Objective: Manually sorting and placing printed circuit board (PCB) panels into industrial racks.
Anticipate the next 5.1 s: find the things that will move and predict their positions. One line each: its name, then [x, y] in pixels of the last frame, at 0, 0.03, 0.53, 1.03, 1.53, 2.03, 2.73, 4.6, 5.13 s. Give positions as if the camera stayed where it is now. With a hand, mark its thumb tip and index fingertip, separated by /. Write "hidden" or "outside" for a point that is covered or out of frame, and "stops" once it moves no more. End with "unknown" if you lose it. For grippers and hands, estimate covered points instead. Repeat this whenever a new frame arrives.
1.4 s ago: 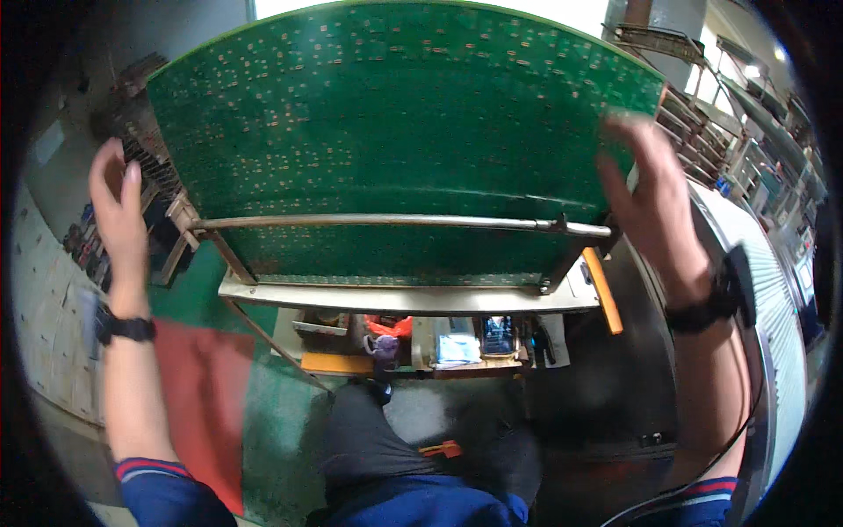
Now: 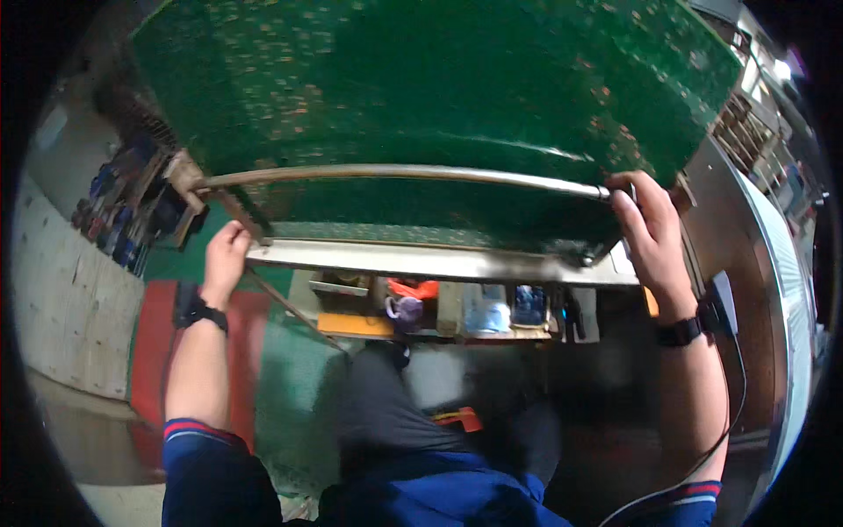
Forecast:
metal rack loaded with green PCB panels: [421, 119] [421, 119] [421, 119] [421, 119] [421, 119] [421, 119] [438, 98] [412, 85] [444, 66]
left hand: [240, 235]/[241, 233] [244, 234]/[245, 232] [236, 237]/[236, 234] [266, 242]/[259, 238] [252, 243]/[248, 227] [229, 242]/[237, 238] [213, 129]/[231, 133] [280, 34]/[272, 32] [345, 18]/[342, 16]
right hand: [614, 194]/[614, 182] [618, 196]/[617, 180] [628, 204]/[630, 177] [707, 233]/[700, 215] [608, 195]/[603, 179] [454, 205]/[466, 195] [484, 184]/[490, 204] [381, 202]/[397, 216] [395, 191]/[407, 197]

